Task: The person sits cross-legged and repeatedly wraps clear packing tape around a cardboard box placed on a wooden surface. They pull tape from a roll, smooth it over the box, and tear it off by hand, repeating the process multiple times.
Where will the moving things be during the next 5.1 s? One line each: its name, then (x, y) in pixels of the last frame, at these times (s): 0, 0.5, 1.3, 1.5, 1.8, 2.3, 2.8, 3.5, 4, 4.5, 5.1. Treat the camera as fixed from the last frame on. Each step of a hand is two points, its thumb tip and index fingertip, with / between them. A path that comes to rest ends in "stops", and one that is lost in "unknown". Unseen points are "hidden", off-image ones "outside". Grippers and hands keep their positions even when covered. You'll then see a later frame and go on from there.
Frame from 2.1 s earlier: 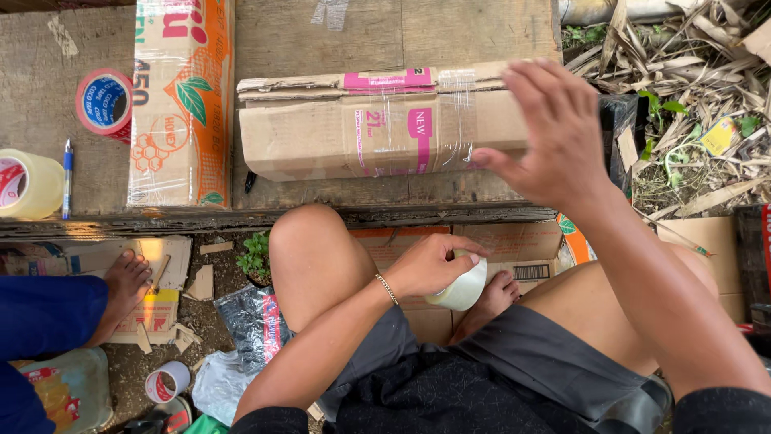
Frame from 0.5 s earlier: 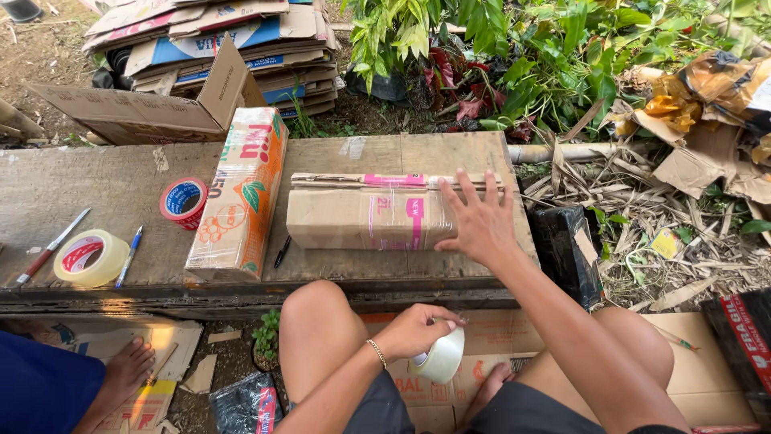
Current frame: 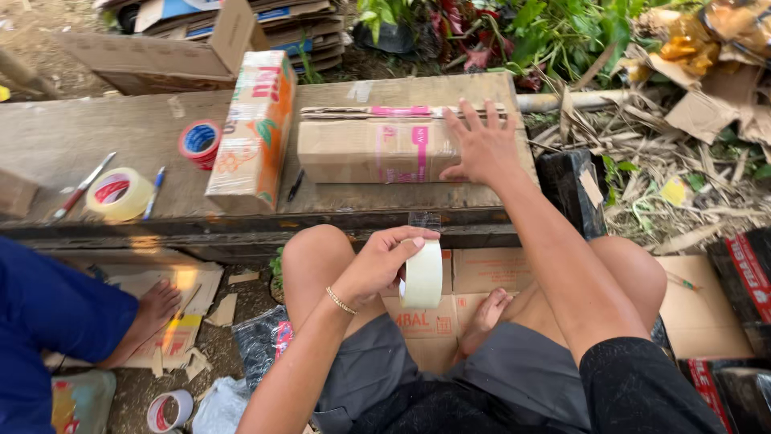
long cardboard box with pink print: (406, 145) (406, 145) (406, 145) (406, 145) (405, 157) (413, 169) (412, 157) (403, 163) (403, 171) (401, 176) (449, 154)
clear packing tape roll with white core: (420, 274) (403, 317) (410, 354) (412, 340) (417, 306) (408, 157) (409, 140) (400, 127) (393, 138) (392, 138) (339, 117)
left hand: (421, 245)/(437, 243) (391, 282)/(409, 272) (393, 322)/(411, 303) (396, 311)/(413, 296) (408, 290)/(421, 261) (368, 147)/(400, 127) (374, 127)/(396, 109) (373, 112)/(388, 89) (363, 123)/(383, 99) (360, 124)/(375, 106) (300, 104)/(311, 80)
right hand: (442, 184)/(448, 112) (440, 185)/(450, 115) (441, 186)/(447, 116) (447, 190)/(448, 123) (446, 189)/(449, 120) (459, 206)/(452, 130) (459, 193)/(454, 122) (447, 196)/(443, 120) (447, 201)/(453, 129) (441, 210)/(449, 131) (492, 194)/(493, 133)

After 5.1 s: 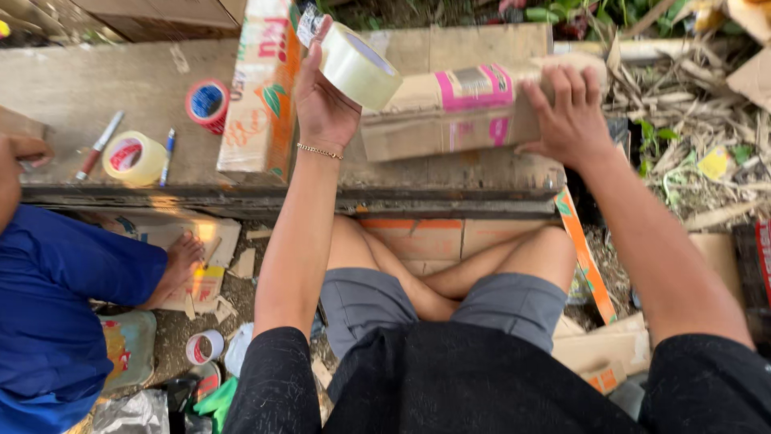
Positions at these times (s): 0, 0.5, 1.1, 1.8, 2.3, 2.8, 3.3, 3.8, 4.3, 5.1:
long cardboard box with pink print: (476, 108) (464, 134) (475, 129) stops
clear packing tape roll with white core: (358, 68) (389, 77) (385, 75) (380, 78) (380, 72) (391, 80) (407, 94) (412, 207) (440, 132) (438, 246)
short metal ruler: hidden hidden hidden hidden (546, 168) (526, 176) (525, 173) stops
left hand: (314, 53)/(326, 23) (350, 65)/(359, 36) (358, 56)/(360, 42) (349, 60)/(361, 44) (351, 57)/(354, 41) (362, 69)/(360, 53) (405, 96)/(400, 57) (404, 191)/(412, 173) (418, 60)/(418, 71) (425, 196)/(421, 198)
right hand: (520, 153)/(528, 84) (508, 165)/(517, 117) (586, 146)/(585, 140) (555, 161)/(560, 156) (545, 182)/(542, 174) (503, 208)/(519, 175) (465, 206)/(494, 167) (413, 253)/(418, 223) (447, 165)/(445, 131) (449, 288)/(444, 254)

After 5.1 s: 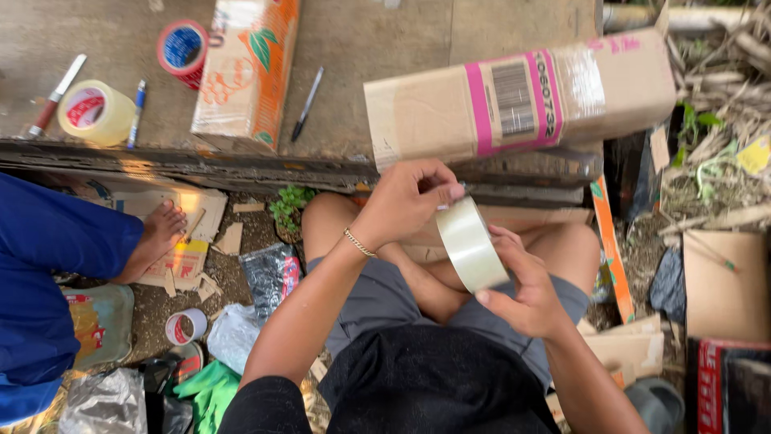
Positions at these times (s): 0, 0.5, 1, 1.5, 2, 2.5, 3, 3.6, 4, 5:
clear packing tape roll with white core: (471, 245) (490, 241) (483, 216) (479, 201) (484, 178) (477, 177) (479, 172) stops
left hand: (460, 187)/(455, 187) (476, 139)/(470, 136) (474, 64)/(460, 73) (461, 34)/(454, 37) (463, 41)/(446, 52) (468, 44)/(446, 53) (466, 40)/(446, 48) (465, 40)/(445, 47) (466, 44)/(445, 52) (463, 72)/(444, 82)
right hand: (480, 292)/(477, 253) (491, 237)/(484, 237) (463, 255)/(518, 217) (460, 232)/(521, 203) (463, 190)/(509, 151) (453, 177)/(498, 138) (456, 176)/(501, 138) (456, 177)/(500, 140) (456, 174)/(502, 137) (457, 178)/(502, 144)

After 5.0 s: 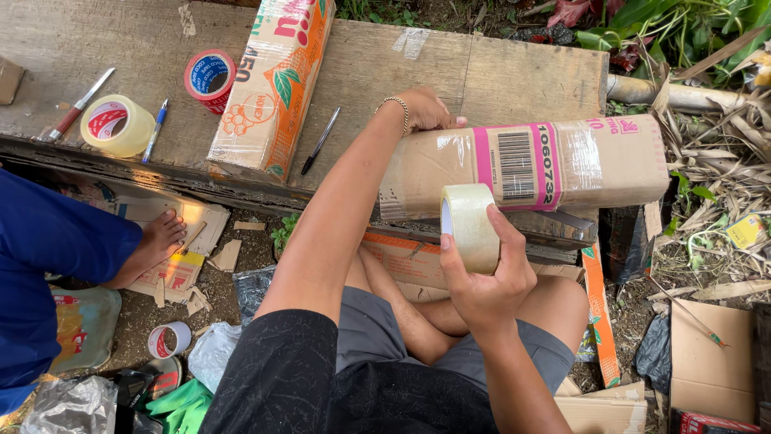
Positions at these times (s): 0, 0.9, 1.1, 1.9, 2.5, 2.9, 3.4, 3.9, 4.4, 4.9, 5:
clear packing tape roll with white core: (470, 228) (466, 232) (467, 228) (465, 236) (462, 239) (461, 237) (467, 237) (462, 269) (461, 281) (455, 279) (454, 277)
left hand: (467, 126)/(449, 132) (439, 131)/(430, 127) (439, 100)/(434, 94) (479, 100)/(469, 118) (418, 203)/(428, 153) (417, 188)/(420, 140) (425, 213)/(425, 138) (432, 213)/(427, 140) (426, 212)/(428, 139) (426, 203)/(427, 139) (427, 196)/(428, 138)
right hand: (448, 236)/(493, 210) (447, 241)/(494, 217) (446, 240)/(493, 214) (443, 245)/(494, 221) (472, 246)/(492, 217) (474, 231)/(466, 212) (469, 220)/(451, 226) (468, 255)/(449, 262) (465, 263)/(447, 273) stops

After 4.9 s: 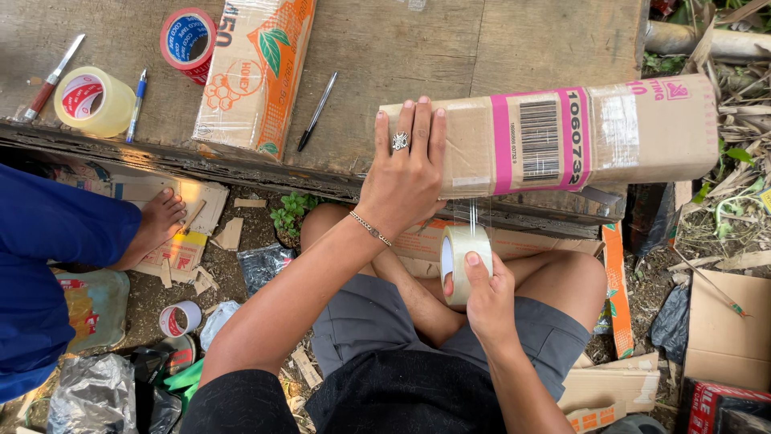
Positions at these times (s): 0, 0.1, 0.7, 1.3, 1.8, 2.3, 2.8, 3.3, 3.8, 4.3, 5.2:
long cardboard box with pink print: (545, 139) (548, 140) (541, 136) (541, 136) (541, 136) (541, 136) (541, 136) (541, 136) (551, 107) (537, 85) (524, 94)
clear packing tape roll with white core: (466, 265) (465, 262) (456, 246) (458, 245) (459, 243) (459, 244) (462, 247) (460, 252) (472, 217) (477, 129) (471, 113)
left hand: (433, 183)/(433, 111) (435, 176)/(435, 111) (469, 214)/(456, 107) (532, 78)/(466, 60) (548, 96)/(504, 104) (567, 171)/(521, 111) (461, 178)/(480, 152) (425, 190)/(474, 130) (424, 165)/(471, 69) (426, 107)/(448, 48) (421, 151)/(417, 54)
right hand: (472, 252)/(454, 256) (471, 250)/(454, 254) (461, 235)/(446, 239) (463, 233)/(449, 235) (463, 232)/(449, 236) (463, 231)/(450, 236) (465, 235)/(452, 239) (463, 238)/(448, 241) (470, 209)/(462, 208) (478, 78)/(459, 106) (474, 52)/(452, 87)

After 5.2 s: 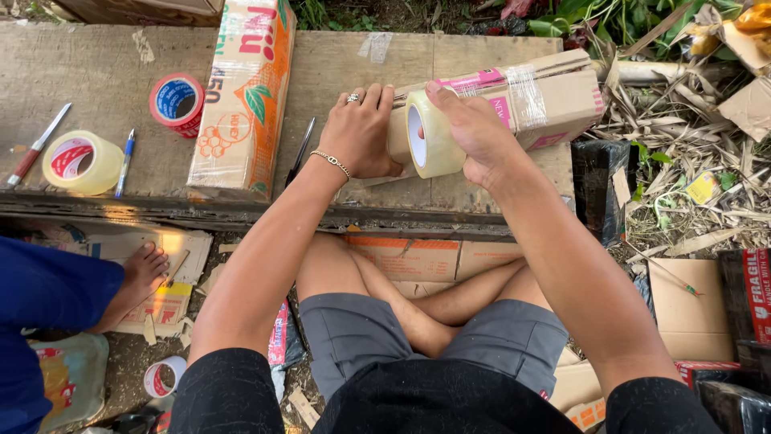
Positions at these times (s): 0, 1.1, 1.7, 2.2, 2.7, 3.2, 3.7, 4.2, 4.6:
clear packing tape roll with white core: (435, 133) (426, 146) (427, 145) (426, 145) (433, 170) (434, 208) (431, 215) (435, 196) (430, 161)
left hand: (397, 170)/(385, 90) (404, 179)/(379, 96) (404, 184)/(380, 85) (401, 177)/(378, 89) (402, 172)/(381, 91) (407, 177)/(385, 91) (405, 176)/(384, 88) (398, 159)/(372, 115) (393, 137)/(379, 129)
right hand: (432, 85)/(418, 113) (426, 100)/(413, 124) (428, 96)/(412, 122) (431, 107)/(413, 130) (438, 138)/(420, 154) (439, 184)/(426, 196) (437, 198)/(423, 205) (435, 167)/(421, 183) (418, 135)/(411, 149)

